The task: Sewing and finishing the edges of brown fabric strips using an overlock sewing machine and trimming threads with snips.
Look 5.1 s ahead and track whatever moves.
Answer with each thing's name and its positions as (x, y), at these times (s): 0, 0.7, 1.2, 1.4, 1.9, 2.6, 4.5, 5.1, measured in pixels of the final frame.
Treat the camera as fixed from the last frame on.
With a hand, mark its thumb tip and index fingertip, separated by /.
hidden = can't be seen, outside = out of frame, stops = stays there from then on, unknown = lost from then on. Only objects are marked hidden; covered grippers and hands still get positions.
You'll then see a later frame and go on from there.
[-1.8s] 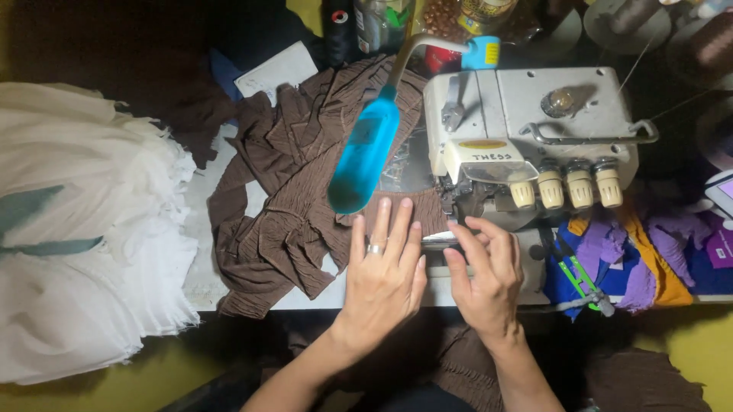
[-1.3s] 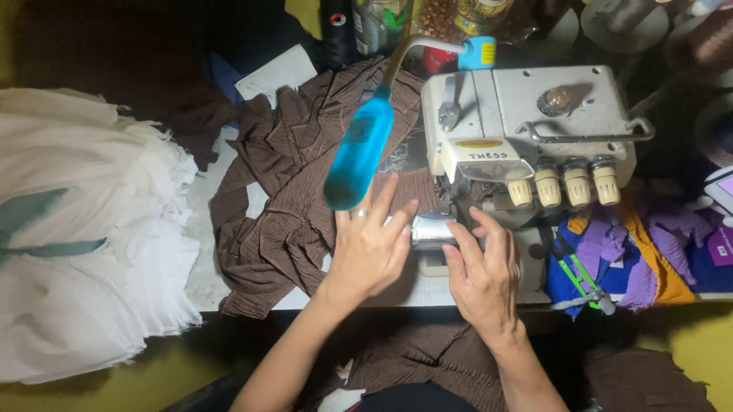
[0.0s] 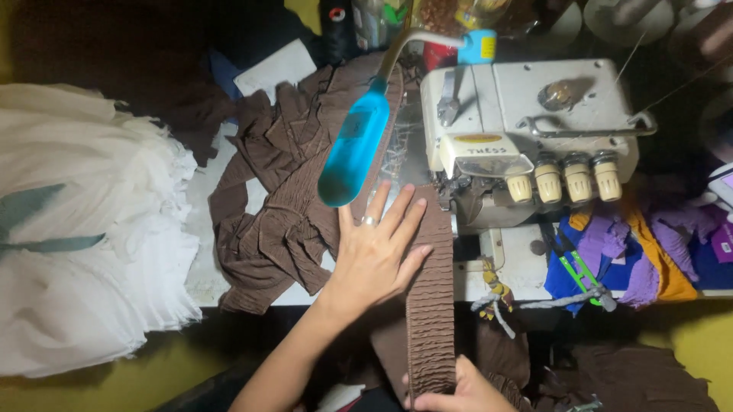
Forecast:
brown crinkled fabric strip: (431, 298) (428, 281) (425, 262) (428, 267) (429, 260) (424, 258) (399, 195) (367, 105)
left hand: (430, 247)/(422, 202) (426, 184)/(412, 138) (351, 130)/(323, 90) (345, 211)/(328, 215) (434, 283)/(432, 241) (426, 195)/(417, 145) (390, 103)/(387, 96) (348, 79)/(342, 91)
right hand: (412, 405)/(406, 381) outside/(402, 408) (408, 406)/(403, 392) (407, 396)/(402, 382) (413, 388)/(409, 374) (414, 355)/(408, 343) (426, 260)/(435, 222) (420, 270)/(437, 230)

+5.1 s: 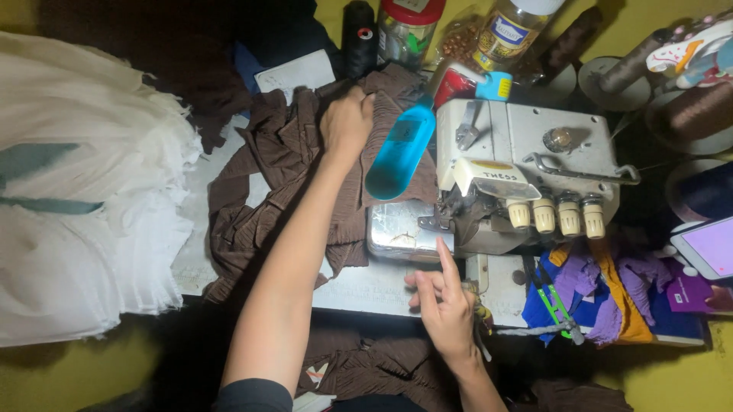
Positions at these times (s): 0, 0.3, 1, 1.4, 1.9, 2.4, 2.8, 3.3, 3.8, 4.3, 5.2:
brown crinkled fabric strip: (387, 120) (395, 182) stops
brown crinkled fabric strip: hidden hidden (376, 367) (363, 390) (350, 364) (347, 367) (362, 375) (402, 339) (407, 317) (412, 308) (432, 294)
green thread snips: (551, 302) (551, 302) (541, 288) (541, 287) (541, 286) (549, 290) (534, 313) (430, 347) (528, 284) stops
left hand: (370, 95)/(363, 104) (348, 154)/(346, 144) (346, 372)/(337, 365) (352, 395)/(344, 408) (305, 361)/(308, 343) (303, 390)/(295, 390) (350, 379)/(362, 345) (393, 357)/(417, 307) (363, 298)/(403, 272) (366, 279)/(407, 252) (343, 353)/(370, 348)
right hand: (419, 280)/(440, 244) (426, 326)/(421, 316) (538, 291)/(552, 276) (537, 291)/(547, 279) (536, 293)/(548, 280) (545, 295)/(555, 282) (523, 319)/(541, 298) (430, 351)/(433, 338) (519, 285)/(529, 269) (448, 276)/(431, 272) (430, 258)/(432, 248)

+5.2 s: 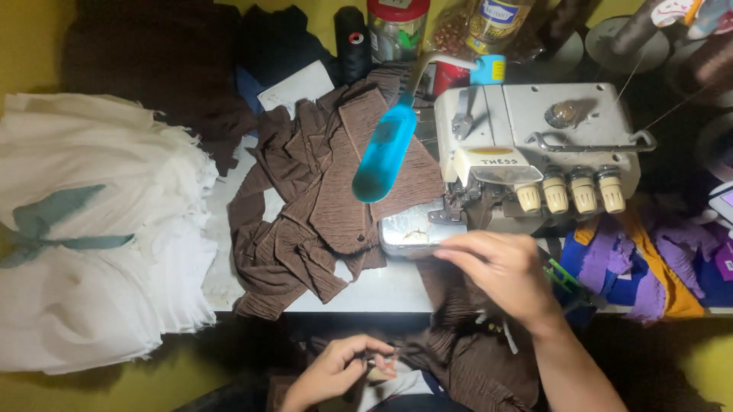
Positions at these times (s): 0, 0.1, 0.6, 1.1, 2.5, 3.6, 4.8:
brown crinkled fabric strip: (450, 292) (437, 278) (435, 250) (442, 263) (438, 252) (435, 225) (440, 247)
left hand: (369, 358)/(395, 352) (376, 338)/(401, 331) (404, 253)/(430, 230) (405, 263)/(435, 235) (434, 192)/(417, 153) (324, 78)/(321, 88) (436, 194)/(427, 152)
right hand: (443, 257)/(443, 246) (414, 240)/(423, 233) (463, 267)/(475, 258) (441, 319)/(432, 295) (447, 331)/(437, 311) (433, 343)/(422, 338) (437, 339)/(451, 308)

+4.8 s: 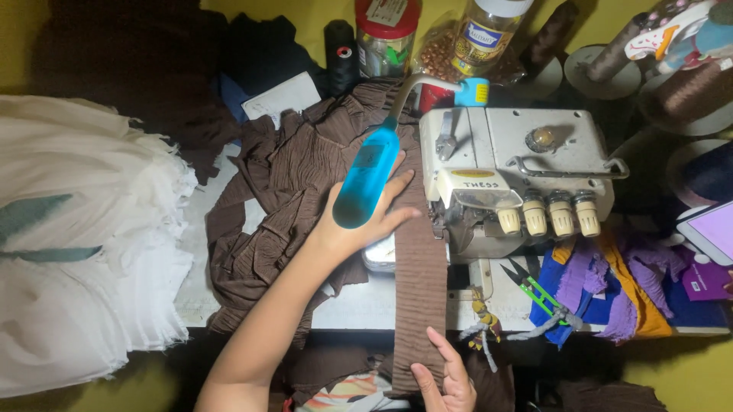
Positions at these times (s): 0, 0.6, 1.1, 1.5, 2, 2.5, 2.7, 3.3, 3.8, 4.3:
brown crinkled fabric strip: (420, 269) (417, 233) (418, 245) (410, 212) (397, 208) (398, 231) (399, 212) (399, 242) (394, 212) (425, 296)
left hand: (417, 217)/(409, 174) (421, 291)/(428, 268) (427, 276)/(424, 216) (420, 237)/(410, 182) (369, 198)/(362, 197) (367, 251)/(405, 223) (394, 213)/(393, 196) (364, 284)/(416, 257) (361, 244)/(397, 218) outside/(435, 376)
right hand: (415, 363)/(430, 331) (421, 328)/(434, 296) (428, 292)/(434, 260) (432, 279)/(432, 248) (439, 307)/(431, 286) (437, 268)/(443, 249) (428, 272)/(434, 251) (441, 277)/(441, 258) (444, 277)/(445, 256) (434, 296)/(421, 279)

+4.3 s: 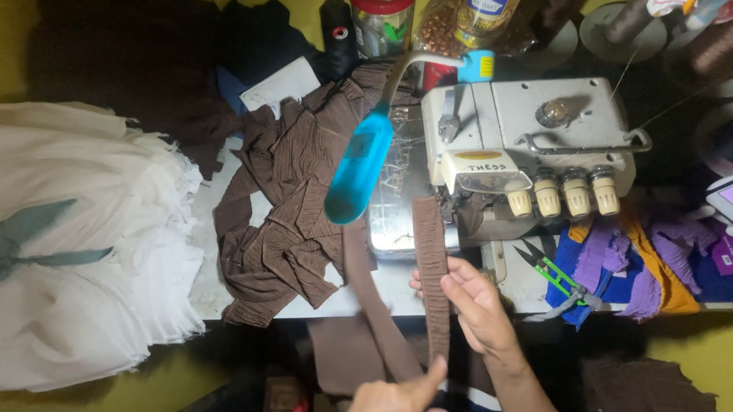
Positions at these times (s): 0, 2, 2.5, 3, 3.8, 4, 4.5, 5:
brown crinkled fabric strip: (433, 280) (421, 283) (423, 286) (429, 281) (427, 273) (428, 266) (417, 258) (404, 226)
left hand: (447, 411)/(447, 360) (412, 269)/(417, 253) (426, 272)/(420, 244) (426, 236)/(417, 201) (434, 293)/(430, 257) (433, 283)/(424, 242) (423, 211)/(412, 174) (403, 145)/(385, 116)

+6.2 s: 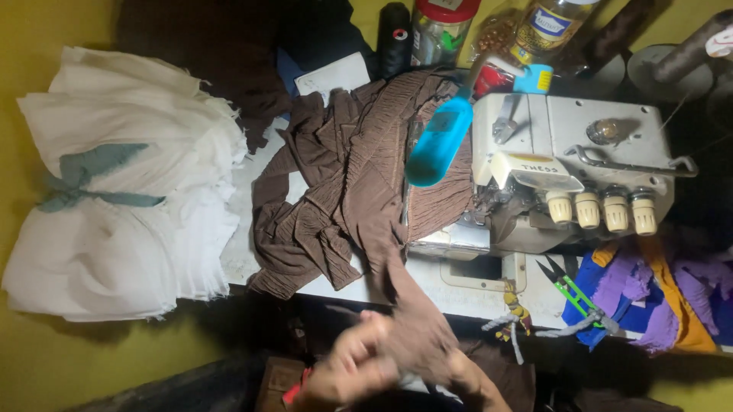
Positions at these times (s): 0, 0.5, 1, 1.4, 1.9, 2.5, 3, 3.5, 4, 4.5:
brown crinkled fabric strip: (438, 200) (438, 200) (438, 200) (438, 200) (447, 149) (444, 157) stops
brown crinkled fabric strip: (412, 320) (454, 276) (429, 318) (434, 349) (488, 279) (458, 277) (470, 260) (452, 252) (469, 252) (460, 264)
left hand: (392, 365)/(411, 354) outside/(459, 405) (427, 310)/(454, 317) (417, 333)/(470, 365) (403, 163)/(407, 123) (460, 287)/(456, 248) (451, 275)/(473, 225) (464, 261)/(476, 219) (469, 284)/(478, 246) (467, 274)/(471, 239)
right hand: (418, 301)/(411, 310) (476, 232)/(453, 194) (442, 367)/(431, 333) (488, 359)/(449, 312) (485, 279)/(487, 256) (453, 300)/(471, 263) (476, 262)/(519, 228) (439, 282)/(452, 288) (479, 266)/(509, 231) (436, 309)/(437, 308)

